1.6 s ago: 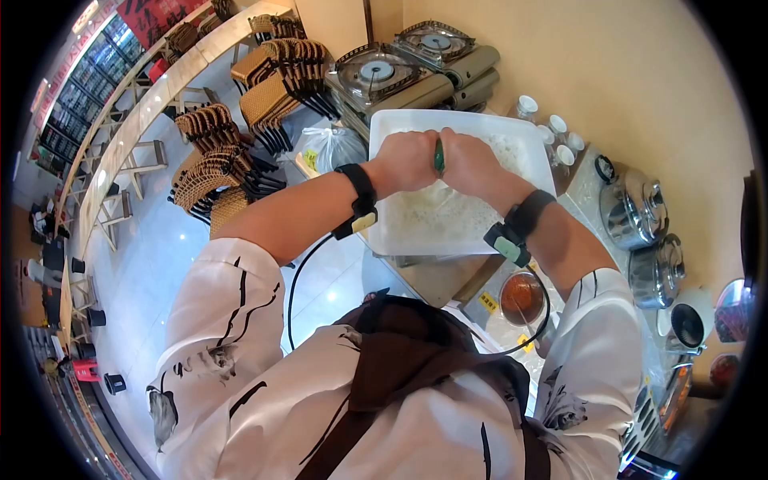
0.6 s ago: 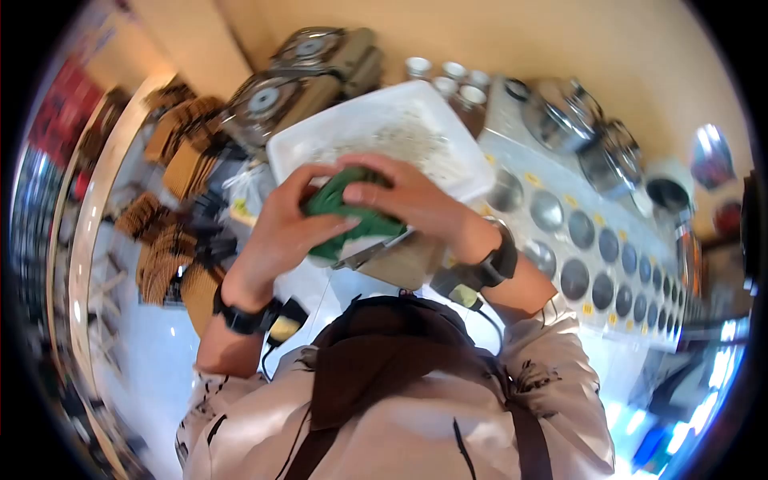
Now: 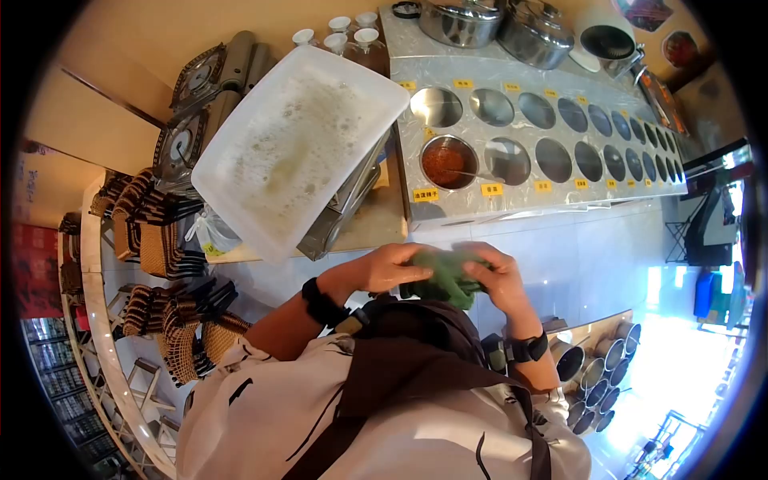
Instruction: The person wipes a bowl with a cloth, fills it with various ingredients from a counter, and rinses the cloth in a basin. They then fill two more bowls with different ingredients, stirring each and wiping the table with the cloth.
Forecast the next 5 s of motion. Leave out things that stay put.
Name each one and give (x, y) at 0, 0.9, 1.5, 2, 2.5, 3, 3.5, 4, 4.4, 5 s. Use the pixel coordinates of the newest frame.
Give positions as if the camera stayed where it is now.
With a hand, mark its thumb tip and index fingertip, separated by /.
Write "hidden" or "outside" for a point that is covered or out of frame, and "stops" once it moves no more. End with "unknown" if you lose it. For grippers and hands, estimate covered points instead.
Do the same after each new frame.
green cloth: (444, 276) (568, 285) (567, 281) (553, 288) (554, 339) (514, 434) (535, 478) outside (542, 475) outside
steel bowl of red chili sauce: (448, 162) (458, 162) (466, 154) (486, 103) (555, 163) (585, 367) (562, 449) (568, 470) (565, 459) (564, 475)
left hand: (427, 268)/(436, 251) (431, 168)/(426, 170) (443, 159)/(439, 154) (456, 112)/(453, 109) (528, 153)/(527, 147) (588, 352)/(591, 347) (567, 437)/(570, 435) (576, 466)/(578, 464) (573, 455)/(575, 452) (574, 469)/(576, 469)
right hand: (465, 266)/(461, 259) (580, 283)/(576, 282) (581, 281)/(577, 280) (568, 280)/(562, 282) (560, 351)/(549, 357) (527, 448)/(522, 443) outside/(540, 478) outside/(560, 479) outside/(546, 474) outside

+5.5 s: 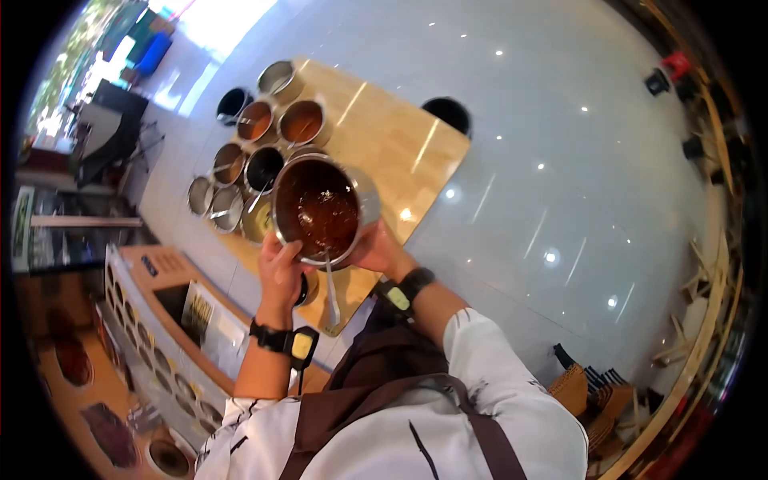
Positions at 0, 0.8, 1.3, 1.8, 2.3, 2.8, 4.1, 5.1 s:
green cloth: (385, 198) (378, 214) (347, 218) (347, 223) (373, 224) (349, 233) (337, 229) (370, 246)
steel bowl of red chili sauce: (322, 210) (343, 243) (338, 239) (337, 239) (343, 236) (337, 251) (333, 254) (343, 257)
left hand: (300, 241)/(296, 224) (326, 260)/(324, 252) (322, 252)/(319, 251) (322, 253)/(320, 251) (328, 251)/(327, 252) (330, 226)/(324, 215) (322, 234)/(323, 229) (324, 244)/(321, 250)
right hand: (374, 193)/(326, 205) (379, 201)/(384, 200) (336, 202)/(333, 199) (322, 218)/(319, 208) (360, 232)/(367, 227) (332, 226)/(337, 219) (333, 232)/(338, 226) (358, 249)/(365, 252)

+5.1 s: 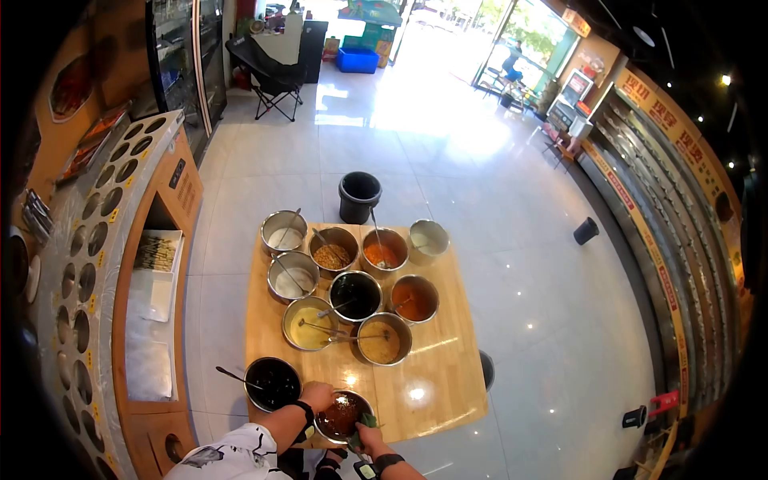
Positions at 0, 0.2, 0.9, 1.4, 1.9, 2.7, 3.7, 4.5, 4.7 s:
green cloth: (366, 425) (365, 426) (369, 403) (377, 412) (377, 428) (369, 412) (364, 432) (375, 452) (377, 458)
steel bowl of red chili sauce: (343, 416) (344, 418) (354, 421) (355, 419) (358, 416) (347, 423) (353, 409) (361, 403) (361, 403)
left hand: (340, 395)/(330, 393) (335, 397)/(321, 400) (362, 392)/(361, 385) (358, 396)/(349, 393) (342, 399)/(331, 407) (358, 402)/(346, 397) (341, 409)/(338, 424) (335, 424)/(345, 439) (365, 446)/(377, 454)
right hand: (355, 419)/(356, 423) (356, 420)/(357, 423) (365, 402)/(371, 404) (370, 414)/(373, 417) (367, 422)/(367, 425) (366, 416)/(370, 415) (357, 422)/(356, 423) (389, 442)/(381, 442) (389, 450)/(380, 449)

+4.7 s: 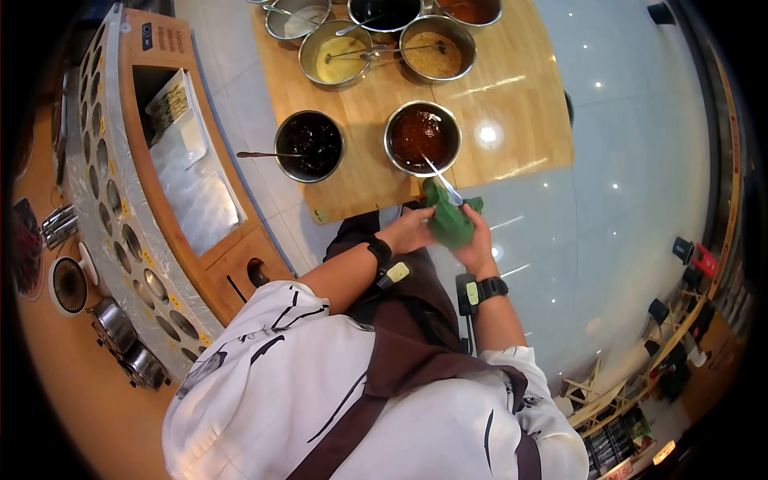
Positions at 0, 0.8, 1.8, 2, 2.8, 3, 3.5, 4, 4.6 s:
green cloth: (450, 216) (481, 204) (432, 171) (421, 173) (439, 168) (431, 176) (431, 157) (546, 123) (505, 81)
steel bowl of red chili sauce: (422, 139) (422, 139) (424, 140) (417, 134) (418, 140) (416, 126) (411, 109) stops
left hand: (434, 199)/(449, 209) (412, 192)/(406, 194) (400, 148)/(394, 147) (404, 144)/(395, 151) (394, 145)/(402, 150) (397, 139)/(406, 147) (393, 123)/(404, 133) (403, 198)/(401, 204) (388, 244)/(385, 242)
right hand: (464, 204)/(453, 202) (483, 195)/(482, 190) (434, 150)/(429, 159) (421, 159)/(423, 168) (434, 153)/(440, 162) (433, 160)/(435, 167) (429, 178)/(437, 154) (556, 137)/(561, 122) (505, 98)/(509, 79)

